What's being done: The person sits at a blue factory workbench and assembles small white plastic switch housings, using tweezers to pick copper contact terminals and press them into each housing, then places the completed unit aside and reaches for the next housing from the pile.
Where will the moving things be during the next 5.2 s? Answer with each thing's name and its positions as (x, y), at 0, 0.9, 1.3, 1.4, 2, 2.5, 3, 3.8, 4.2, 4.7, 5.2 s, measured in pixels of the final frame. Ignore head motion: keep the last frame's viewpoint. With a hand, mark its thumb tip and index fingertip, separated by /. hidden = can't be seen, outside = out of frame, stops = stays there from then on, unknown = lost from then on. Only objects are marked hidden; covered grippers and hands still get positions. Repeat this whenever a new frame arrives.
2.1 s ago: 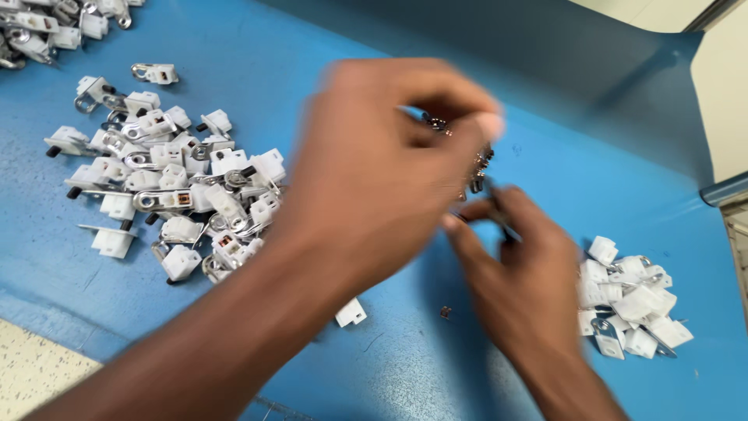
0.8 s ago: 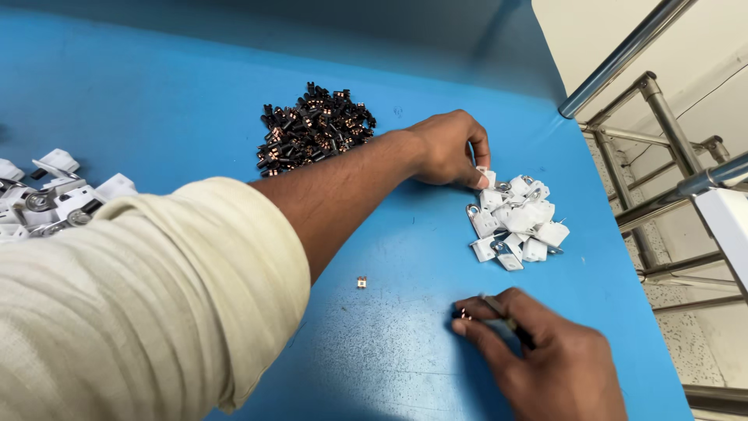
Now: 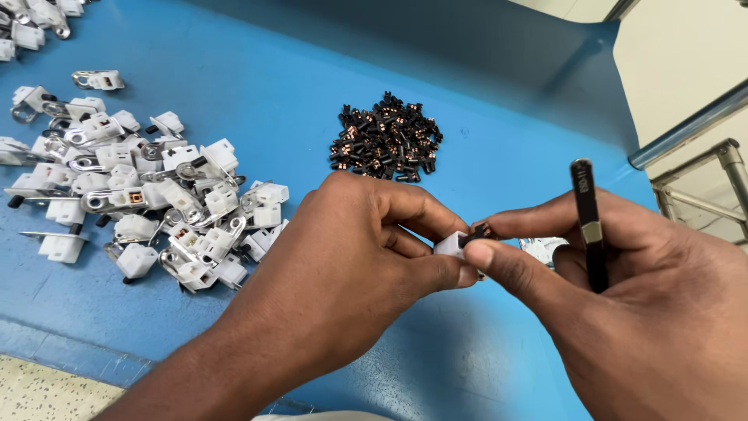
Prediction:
black metal tweezers: (590, 228) (615, 184) (593, 167) (584, 167) (535, 208) (588, 212) (566, 211) (515, 129) (467, 120) (526, 132) (510, 157)
white switch housing with metal loop: (453, 247) (452, 254) (463, 244) (461, 242) (251, 144) (238, 143) stops
white switch housing with metal loop: hidden hidden hidden hidden hidden hidden hidden (533, 216) (533, 216) (536, 216) (413, 251)
black plunger with copper contact: (478, 233) (453, 247) (465, 237) (463, 234) hidden hidden hidden hidden hidden hidden hidden
left hand: (477, 267)/(459, 258) (465, 280)/(455, 266) (479, 269)/(472, 254) (472, 271)/(462, 255) (264, 160)/(263, 148) (157, 108)/(155, 100) (233, 126)/(239, 118) (491, 241)/(495, 233) (514, 262)/(524, 255) (544, 233)/(531, 218) (442, 264)/(430, 276)
right hand: (495, 249)/(508, 228) (634, 177)/(608, 163) (680, 105)/(622, 96) (648, 123)/(605, 109) (529, 221)/(523, 230) (555, 233)/(563, 214) (549, 230)/(554, 233) (481, 155)/(493, 145) (448, 147)/(455, 142) (498, 156)/(505, 155) (481, 177)/(498, 171)

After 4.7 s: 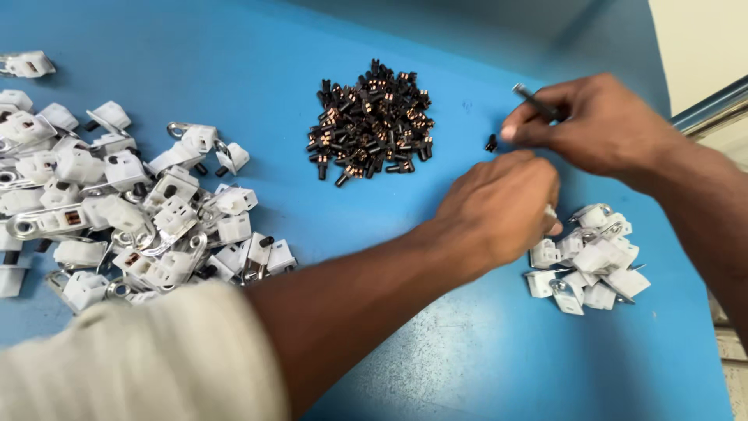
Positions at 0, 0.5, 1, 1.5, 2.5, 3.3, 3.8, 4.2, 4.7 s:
black metal tweezers: (540, 105) (520, 135) (572, 145) (603, 258) (684, 208) (635, 227) (552, 229) (480, 221) (430, 171)
white switch housing with metal loop: (549, 214) (398, 293) (370, 296) (425, 297) (450, 307) (391, 294) (231, 222) (128, 175) (128, 175)
white switch housing with metal loop: hidden hidden hidden hidden (548, 292) (548, 292) (541, 245) (392, 256) (355, 277)
black plunger with copper contact: (492, 143) (489, 145) (493, 138) (457, 257) (453, 282) hidden hidden hidden hidden
left hand: (557, 230)/(542, 211) (435, 305)/(422, 306) (402, 321)/(394, 301) (453, 319)/(442, 296) (476, 336)/(457, 298) (417, 309)/(396, 278) (129, 155)/(111, 154) (391, 297)/(387, 266) (367, 307)/(365, 310)
right hand: (506, 135)/(515, 132) (486, 160)/(506, 150) (506, 154)/(503, 148) (496, 266)/(500, 227) outside/(694, 106) (702, 172)/(665, 162) (543, 252)/(560, 234) (438, 264)/(448, 249) (409, 189)/(420, 192)

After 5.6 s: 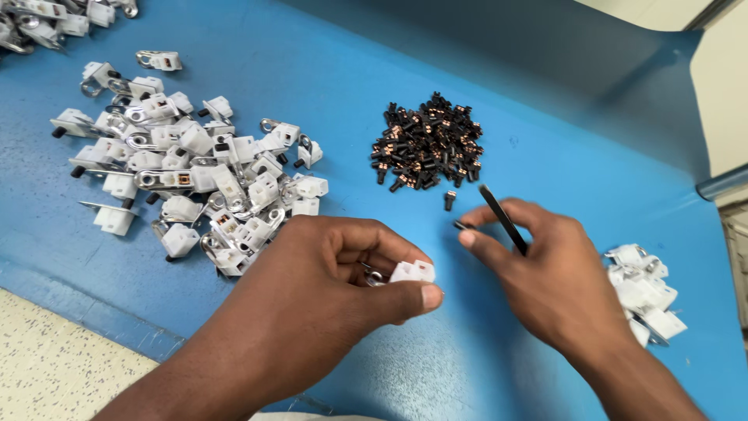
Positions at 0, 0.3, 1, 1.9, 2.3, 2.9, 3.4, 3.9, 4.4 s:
black metal tweezers: (506, 222) (546, 257) (596, 252) (651, 175) (654, 178) (599, 290) (591, 253) (565, 304) (562, 219)
white switch housing with metal loop: (411, 274) (428, 291) (446, 261) (461, 257) (464, 257) (275, 159) (291, 156) hidden hidden
white switch housing with metal loop: hidden hidden hidden (578, 309) (578, 309) (578, 309) (527, 273) (486, 277) (450, 262)
white switch housing with metal loop: hidden hidden hidden hidden hidden hidden hidden (504, 290) (489, 227)
black plunger with copper contact: (460, 226) (494, 263) (479, 236) (477, 253) (479, 253) hidden hidden hidden hidden
left hand: (434, 299)/(421, 296) (444, 321)/(433, 314) (471, 286)/(450, 281) (472, 294)/(460, 274) (479, 290)/(469, 266) (285, 174)/(268, 173) (458, 284)/(459, 240) (518, 325)/(491, 291) (460, 299)/(457, 277)
right hand: (469, 240)/(471, 231) (504, 271)/(509, 263) (510, 265)/(502, 225) (678, 140)/(581, 166) (635, 163)/(584, 173) (573, 313)/(585, 289) (539, 275)/(543, 270) (522, 301)/(521, 316) (512, 234)/(524, 228)

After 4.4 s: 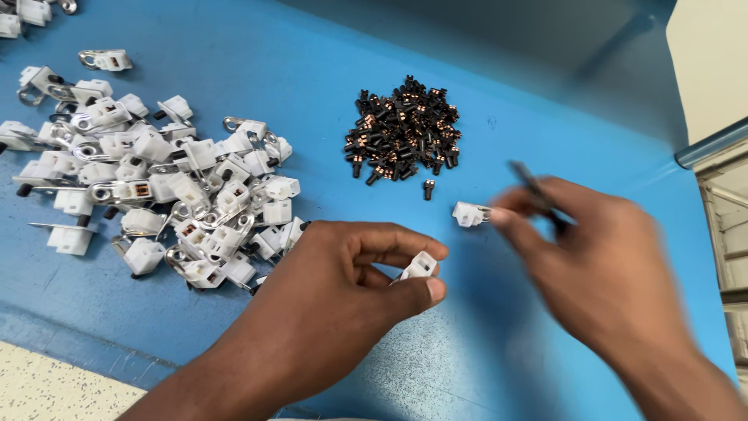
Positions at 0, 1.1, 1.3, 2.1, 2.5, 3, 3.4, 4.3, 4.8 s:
black metal tweezers: (542, 201) (593, 224) (655, 287) outside (527, 201) (543, 277) (389, 259) (368, 126) (368, 118)
white switch housing with metal loop: (421, 267) (457, 323) (500, 404) hidden (366, 334) hidden hidden hidden hidden
white switch housing with metal loop: (470, 214) (469, 203) (469, 203) (469, 203) (471, 203) (493, 280) (343, 279) (328, 322) (314, 281)
black plunger with copper contact: (428, 188) (453, 254) (474, 275) hidden hidden hidden hidden hidden hidden
left hand: (441, 294)/(439, 270) (454, 299)/(452, 271) (480, 334)/(475, 296) outside/(662, 420) (350, 293)/(330, 276) (233, 133)/(211, 107) (326, 320)/(343, 293) (313, 373)/(313, 331) (301, 320)/(303, 291)
right hand: (493, 220)/(505, 213) (535, 269)/(524, 232) (661, 265)/(619, 251) outside (513, 234)/(510, 208) (502, 295)/(504, 293) (357, 278)/(376, 312) (350, 164)/(375, 163) (350, 157)/(366, 151)

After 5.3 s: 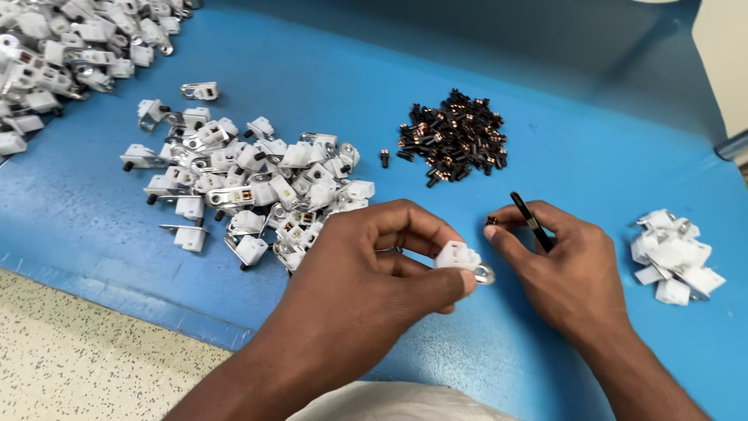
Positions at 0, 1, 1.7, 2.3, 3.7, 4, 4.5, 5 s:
black metal tweezers: (533, 223) (602, 263) (636, 165) (579, 181) (480, 194) (396, 126) (549, 161) (568, 223)
white switch housing with metal loop: (459, 258) (498, 228) (526, 224) (328, 168) hidden hidden hidden hidden
white switch housing with metal loop: hidden hidden hidden hidden (418, 255) (375, 269) (394, 246) (443, 245)
black plunger with copper contact: (491, 221) (503, 224) (532, 220) hidden hidden hidden hidden hidden
black plunger with copper contact: (385, 158) (385, 158) (385, 158) (385, 158) (385, 158) (406, 167) (451, 185) (464, 238)
left hand: (473, 280)/(458, 264) (515, 256)/(502, 235) (539, 254)/(524, 235) (343, 193)/(330, 180) (447, 271)/(442, 251) (390, 289)/(398, 263) (426, 261)/(428, 251) (489, 259)/(447, 220)
right hand: (494, 235)/(501, 227) (592, 210)/(570, 217) (730, 109)/(639, 105) (579, 169)/(561, 176) (437, 211)/(451, 243) (379, 160)/(402, 159) (472, 190)/(472, 183) (499, 255)/(500, 227)

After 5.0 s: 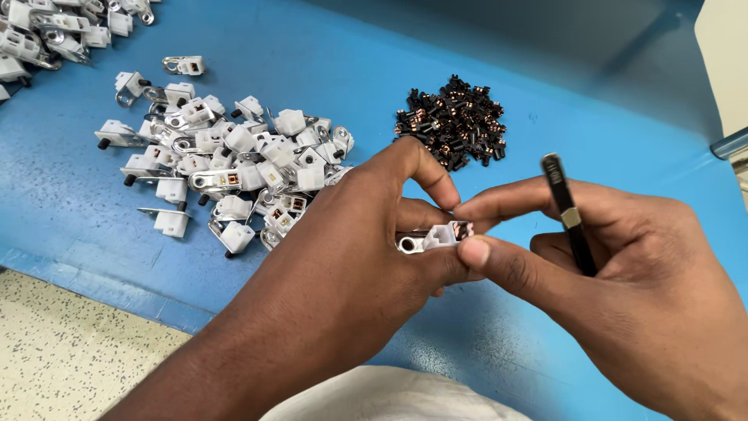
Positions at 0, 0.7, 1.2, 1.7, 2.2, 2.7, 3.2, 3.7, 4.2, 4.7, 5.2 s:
black metal tweezers: (569, 218) (619, 156) (625, 167) (613, 187) (666, 269) (497, 214) (510, 153) (570, 161) (639, 252) (649, 230) (631, 244)
white switch housing with metal loop: (441, 237) (467, 233) (472, 231) (462, 239) (288, 132) hidden hidden hidden hidden hidden hidden
white switch housing with metal loop: hidden hidden hidden hidden (644, 275) (410, 233) (395, 237) (459, 238) (489, 242) (479, 246) (498, 257)
black plunger with copper contact: (462, 230) (485, 231) (491, 225) hidden hidden hidden hidden hidden hidden hidden hidden
black plunger with copper contact: hidden hidden hidden hidden hidden hidden (488, 165) (502, 195) (524, 243) (504, 255) hidden
left hand: (489, 253)/(445, 211) (513, 259)/(473, 253) (510, 259)/(461, 262) (492, 253)/(462, 244) (293, 149)/(308, 124) (439, 252)/(435, 239) (433, 248)/(427, 254) (493, 267)/(453, 263) (529, 285)/(503, 265) (525, 296)/(488, 280) (540, 298)/(512, 271)
right hand: (497, 249)/(499, 219) (711, 92)/(629, 95) (684, 119)/(614, 110) (669, 182)/(632, 171) (644, 287)/(637, 255) (473, 236)/(469, 231) (488, 174)/(495, 161) (507, 185)/(505, 180) (545, 267)/(538, 236) (734, 174)/(669, 178) (679, 214)/(604, 207)

